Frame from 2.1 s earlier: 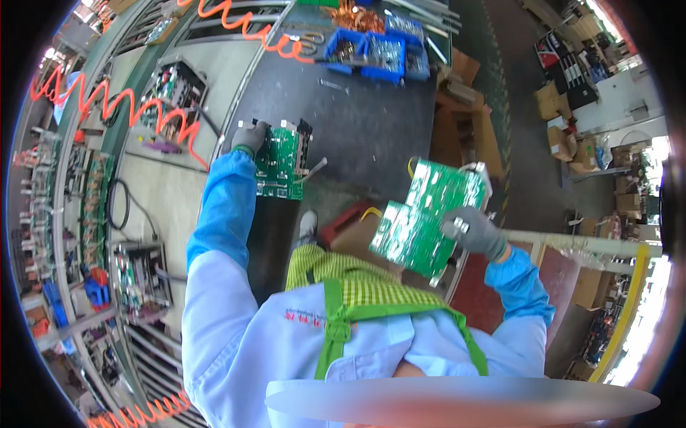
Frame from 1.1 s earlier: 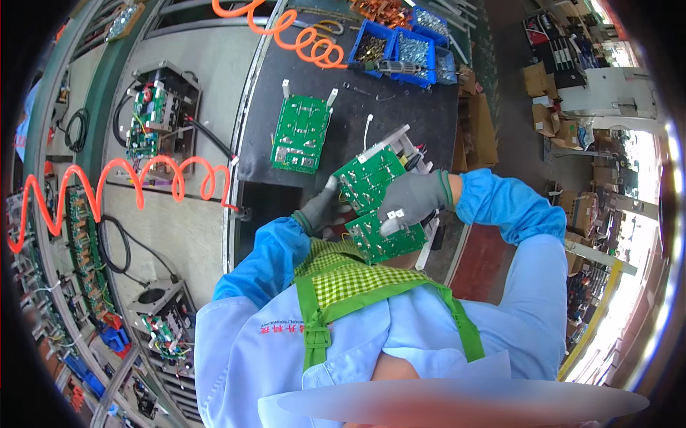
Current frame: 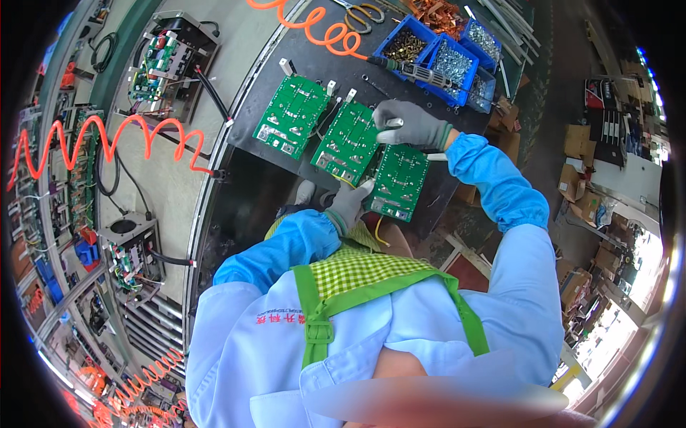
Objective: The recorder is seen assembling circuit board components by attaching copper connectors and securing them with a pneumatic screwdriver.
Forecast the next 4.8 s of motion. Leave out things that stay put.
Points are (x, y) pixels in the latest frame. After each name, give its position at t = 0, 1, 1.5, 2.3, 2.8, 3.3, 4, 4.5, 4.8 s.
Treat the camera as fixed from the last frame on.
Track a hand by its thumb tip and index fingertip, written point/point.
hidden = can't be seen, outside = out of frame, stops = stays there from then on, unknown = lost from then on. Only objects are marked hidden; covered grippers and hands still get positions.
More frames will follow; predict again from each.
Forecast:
green circuit board: (398, 182) (406, 166) stops
open purple welding machine: (134, 257) (134, 257) (136, 247) (148, 152) (165, 81) (174, 55) stops
gray conveyor pallet: (161, 203) (136, 202) (131, 196) (162, 110) (176, 76) (199, 52) stops
pneumatic screwdriver: (416, 72) (416, 72) (416, 72) (416, 72) (416, 72) (416, 72) (430, 81) (412, 74) (415, 86)
left hand: (366, 183)/(356, 169) (195, 234)/(182, 227) (200, 220)/(176, 202) (234, 116)/(212, 101) (244, 111)/(241, 104) (227, 197)/(229, 196) (404, 59)/(407, 44) (389, 52)/(396, 47) (403, 63)/(405, 62)
right hand: (384, 140)/(382, 129) (424, 129)/(426, 126) (471, 165)/(480, 166) (449, 216)/(455, 218) (428, 234)/(434, 234) (376, 264)/(381, 265) (441, 250)/(441, 248) (490, 179)/(493, 174) (491, 107)/(493, 100)

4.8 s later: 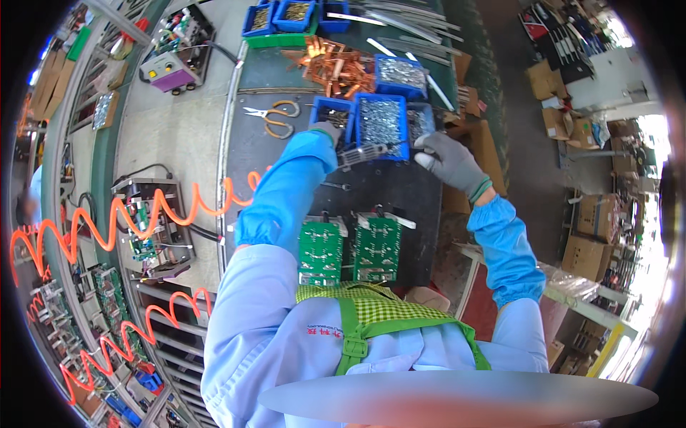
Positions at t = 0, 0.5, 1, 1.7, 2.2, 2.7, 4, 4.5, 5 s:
pneumatic screwdriver: (362, 155) (370, 161) (342, 180) stops
bunch of copper connectors: hidden hidden hidden (330, 66) (350, 68) (379, 119) (375, 241) (372, 260) (379, 255)
copper connector strip: hidden hidden hidden hidden hidden hidden hidden (382, 311) (320, 345)
left hand: (343, 138)/(345, 133) (352, 129)/(338, 132) (351, 137)/(346, 139) (350, 137)/(351, 132) (343, 133)/(347, 131) (337, 122)/(340, 120) (303, 134)/(313, 133) (258, 290)/(263, 279) (254, 277)/(256, 270)
right hand: (428, 162)/(429, 149) (345, 66)/(347, 46) (314, 42)/(325, 33) (325, 53)/(324, 48) (340, 44)/(342, 40) (370, 92)/(371, 86) (392, 237)/(390, 226) (385, 285)/(385, 274) (312, 347)/(307, 343)

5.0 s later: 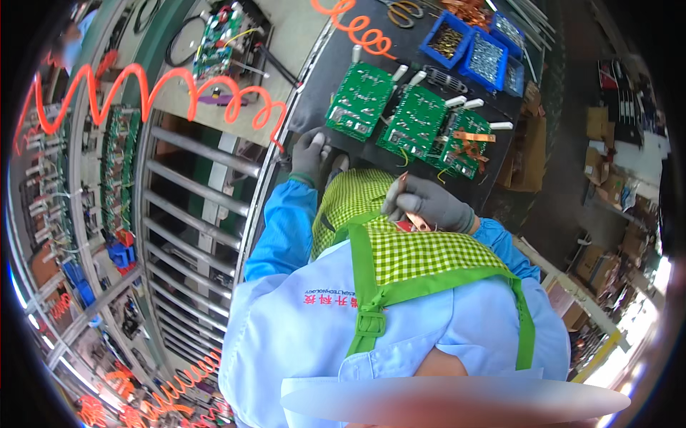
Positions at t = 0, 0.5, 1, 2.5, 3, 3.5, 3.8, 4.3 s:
copper connector strip: (408, 203) (354, 153) (346, 135) (310, 144) (310, 143) (313, 144) (316, 141) (323, 137)
left hand: (321, 134)/(324, 129) (336, 119)/(337, 112) (343, 126)/(344, 117) (315, 136)/(318, 138) (313, 137)/(315, 140) (318, 134)/(320, 138) (319, 134)/(322, 137) (324, 131)/(327, 136)
right hand: (401, 201)/(388, 201) (352, 150)/(346, 159) (346, 138)/(340, 151) (501, 86)/(500, 78) (500, 84)/(502, 82) (477, 70)/(475, 68) stops

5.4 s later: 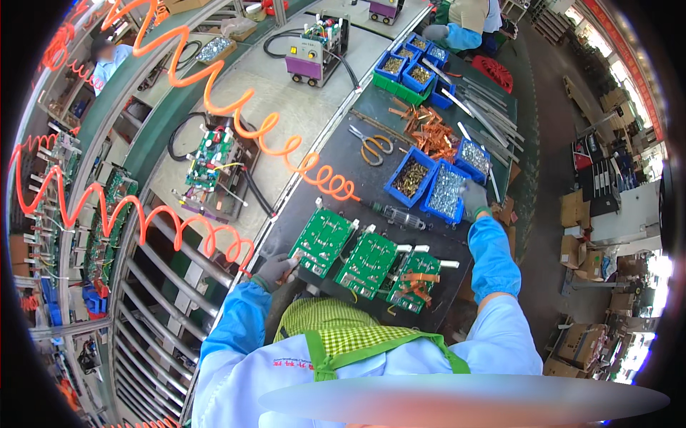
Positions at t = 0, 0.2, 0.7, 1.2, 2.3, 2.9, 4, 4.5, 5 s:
left hand: (294, 259)/(296, 263) (295, 256)/(298, 258) (302, 257)/(306, 257) (302, 255)/(307, 258) (306, 255)/(311, 257) (304, 257)/(312, 255) (279, 287)/(286, 285) (317, 295)/(321, 290) (322, 297)/(324, 293)
right hand: (462, 187)/(464, 187) (437, 165)/(438, 162) (302, 248)/(302, 241) (307, 248)/(308, 241) (307, 252)/(311, 247) (305, 251)/(310, 245) (468, 202)/(469, 194) (436, 181)/(437, 172) (441, 192)/(442, 186)

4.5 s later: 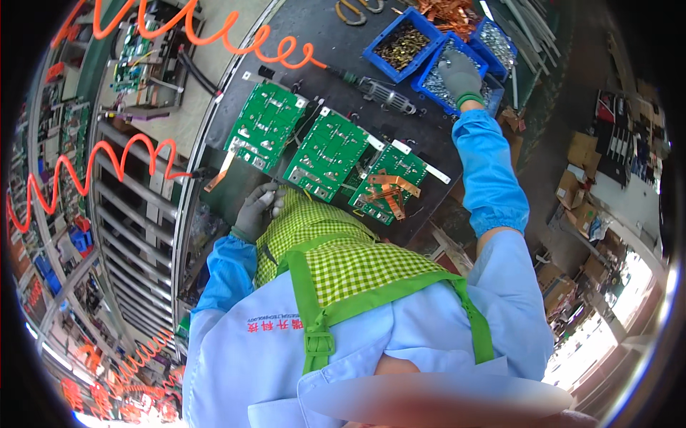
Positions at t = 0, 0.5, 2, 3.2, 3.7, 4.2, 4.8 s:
copper connector strip: hidden hidden hidden (316, 259) (296, 185) (299, 188) (292, 187)
left hand: (269, 193)/(277, 185) (276, 195)/(280, 188) (293, 168)/(302, 169) (296, 172)/(302, 175) (296, 160)/(311, 164) (304, 170)/(312, 172) (297, 174)/(300, 178)
right hand: (440, 62)/(443, 52) (444, 78)/(447, 70) (491, 197)/(483, 188) (316, 254)/(318, 245) (297, 188)/(296, 193) (302, 183)/(301, 191) (502, 139)/(496, 134)

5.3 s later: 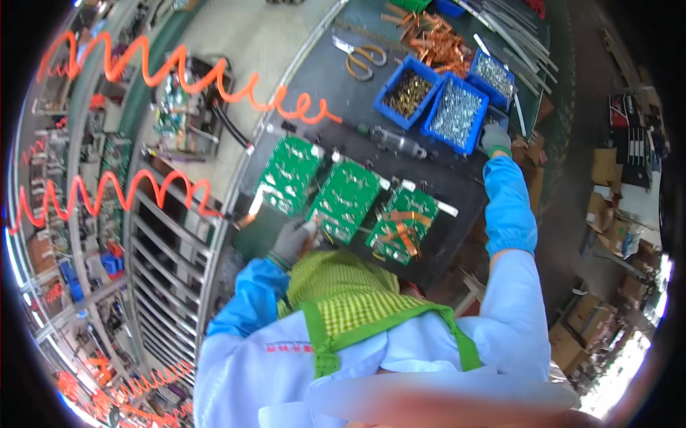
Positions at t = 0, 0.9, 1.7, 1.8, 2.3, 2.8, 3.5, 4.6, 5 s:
copper connector strip: (311, 233) (315, 228) (323, 226) (324, 226) (325, 229) (326, 230) (331, 229) (323, 230) (325, 227)
left hand: (309, 227)/(314, 228) (316, 223)/(323, 223) (324, 219)/(328, 221) (324, 219)/(328, 221) (325, 219)/(329, 221) (328, 220)/(332, 221) (331, 220)/(334, 221) (325, 221)/(330, 220) (326, 220)/(330, 216)
right hand: (481, 128)/(480, 127) (325, 226)/(327, 219) (337, 213)/(334, 207) (341, 212)/(334, 207) (329, 220)/(327, 213) (327, 219)/(325, 212) stops

